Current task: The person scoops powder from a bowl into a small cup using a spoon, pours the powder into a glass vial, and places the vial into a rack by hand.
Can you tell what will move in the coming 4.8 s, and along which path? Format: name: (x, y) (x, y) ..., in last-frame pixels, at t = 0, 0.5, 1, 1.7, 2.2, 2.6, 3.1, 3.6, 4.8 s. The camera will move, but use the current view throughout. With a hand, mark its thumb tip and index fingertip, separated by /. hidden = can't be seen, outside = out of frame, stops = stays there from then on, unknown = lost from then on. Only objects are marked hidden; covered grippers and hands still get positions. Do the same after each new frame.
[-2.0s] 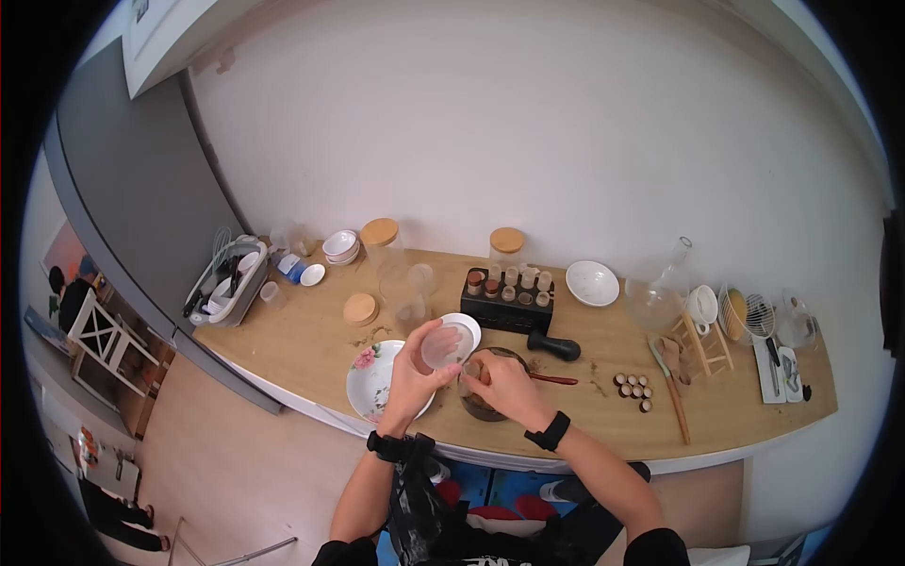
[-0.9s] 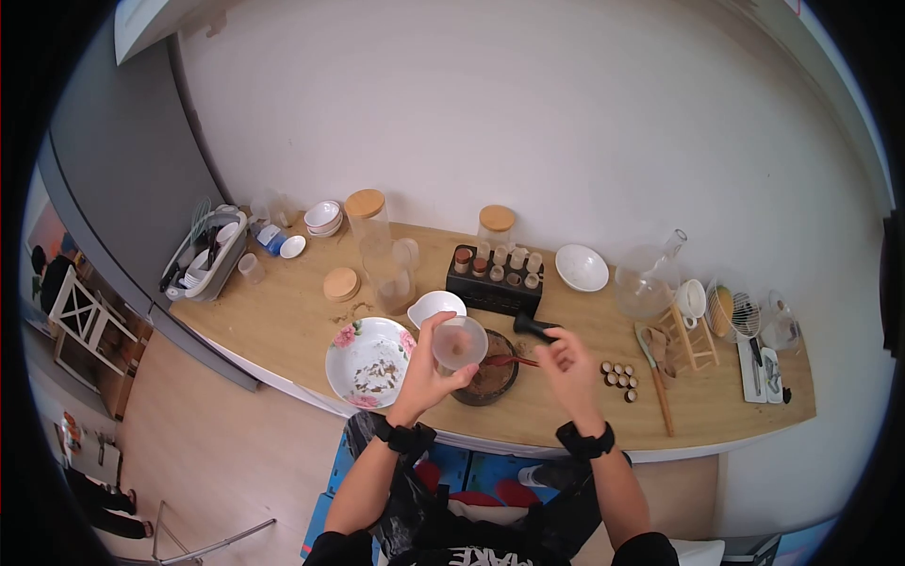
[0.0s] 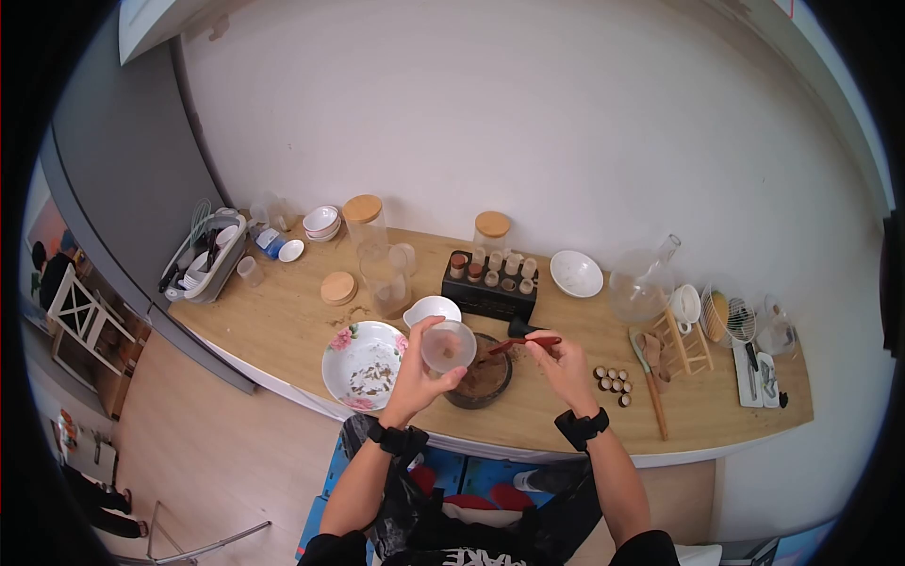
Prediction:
red spoon: (518, 342) (501, 346) (521, 342) (504, 308) (501, 315) (503, 321) (501, 320) (515, 334) (501, 311)
right hand: (531, 345)/(529, 340) (508, 348)/(508, 345) (531, 330)/(529, 338) (521, 287)/(515, 294) (513, 300)/(510, 303) (505, 316)/(501, 315) (510, 315)/(506, 315) (532, 332)/(530, 330) (531, 287)/(525, 294)

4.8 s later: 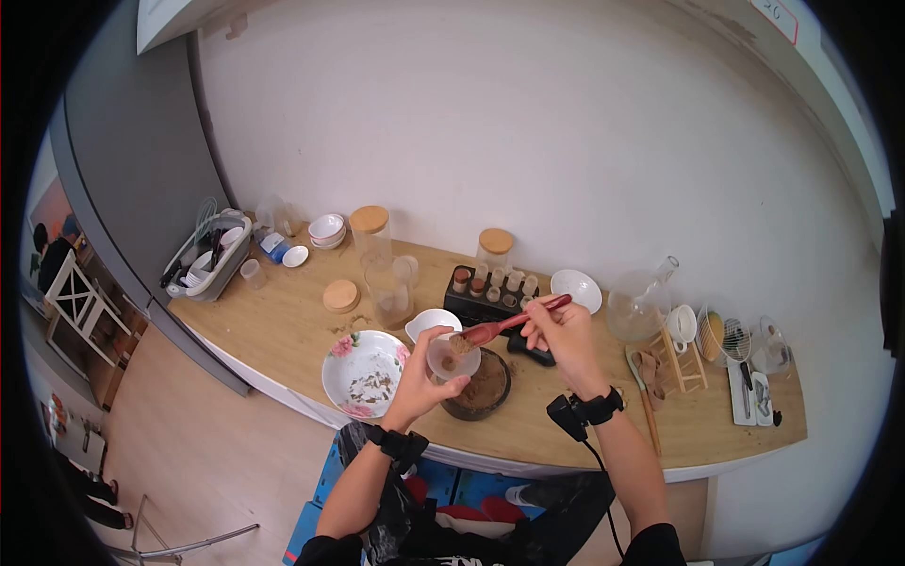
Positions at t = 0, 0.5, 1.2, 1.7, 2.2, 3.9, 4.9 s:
red spoon: (512, 321) (495, 334) (490, 345) (503, 333) (532, 324) (538, 318) (489, 339)
right hand: (535, 302)/(528, 309) (509, 328)/(505, 328) (504, 340)/(500, 340) (518, 330)/(513, 329) (558, 317)/(551, 317) (566, 298)/(559, 308) (505, 333)/(502, 331)

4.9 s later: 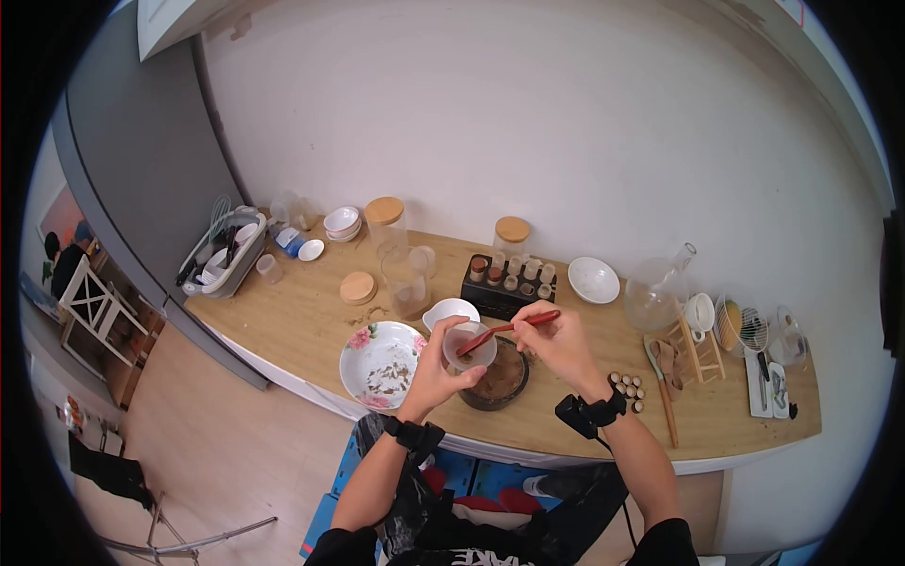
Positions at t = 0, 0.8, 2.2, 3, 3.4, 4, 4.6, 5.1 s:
red spoon: (505, 328) (543, 306) (555, 331) (516, 323) (510, 329) (545, 365) (540, 368) (553, 313)
right hand: (521, 322)/(518, 321) (568, 300)/(563, 299) (576, 317)/(570, 324) (533, 314)/(529, 315) (517, 332)/(512, 330) (558, 349)/(556, 356) (554, 355)/(549, 363) (580, 293)/(573, 303)

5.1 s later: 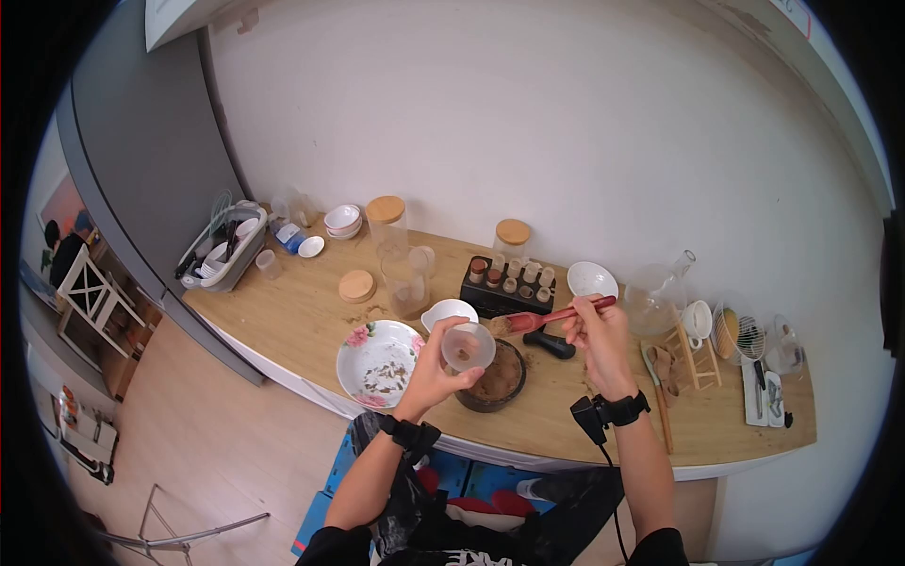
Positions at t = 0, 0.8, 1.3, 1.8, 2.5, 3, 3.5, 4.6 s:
translucent plastic funnel cup: (468, 348) (468, 348) (466, 348) (463, 348) (462, 346) (463, 346) (465, 347) (394, 355)
red spoon: (553, 316) (511, 327) (523, 323) (543, 352) (534, 370) (529, 378) (518, 376) (518, 376)
left hand: (481, 371)/(466, 323) (483, 372)/(465, 322) (482, 371)/(463, 321) (481, 370)/(465, 321) (481, 371)/(464, 322) (480, 371)/(463, 321) (481, 372)/(463, 321) (409, 363)/(381, 336)
right hand: (580, 297)/(573, 306) (522, 325)/(518, 325) (538, 321)/(532, 320) (556, 342)/(552, 345) (538, 368)/(542, 361) (537, 386)/(536, 380) (527, 374)/(540, 347) (501, 335)/(507, 316)

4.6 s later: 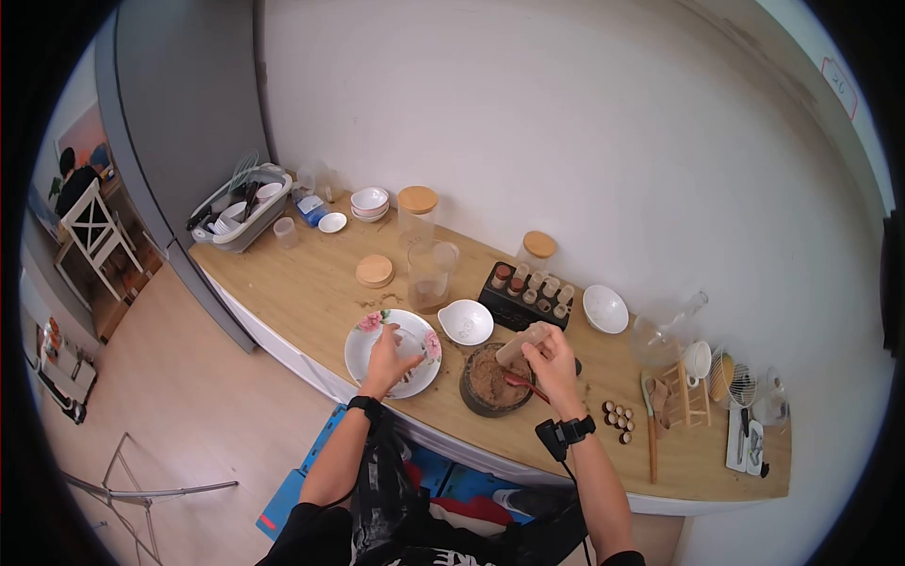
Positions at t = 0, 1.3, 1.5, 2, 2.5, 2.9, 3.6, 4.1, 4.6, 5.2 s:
glass vial: (519, 345) (513, 334) (512, 334) (527, 315) (510, 328) (490, 311) (420, 240) (432, 240) stops
left hand: (422, 357)/(396, 326) (417, 366)/(394, 333) (425, 358)/(418, 340) (466, 347)/(469, 338) (481, 329)/(500, 338) (474, 302)/(483, 305) (424, 235)/(413, 223) (438, 238)/(431, 223) stops
right hand: (524, 344)/(531, 326) (511, 342)/(518, 321) (509, 340)/(516, 317) (534, 314)/(536, 295) (512, 331)/(520, 307) (523, 335)/(537, 306) (587, 367)/(591, 352) (584, 367)/(586, 355) (579, 373)/(578, 365) (579, 373)/(577, 367)

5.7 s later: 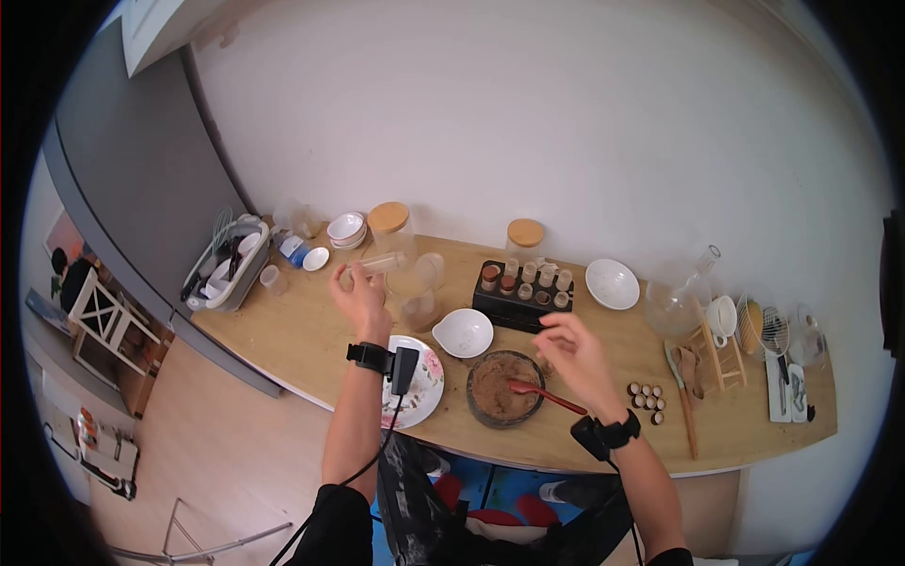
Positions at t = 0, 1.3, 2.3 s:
glass vial: (378, 262) (548, 286) (545, 291)
left hand: (356, 263)/(346, 264) (381, 336)/(379, 328) (379, 371)/(377, 363)
right hand: (541, 341)/(544, 324) (552, 280)/(558, 269) (548, 295)/(550, 275)

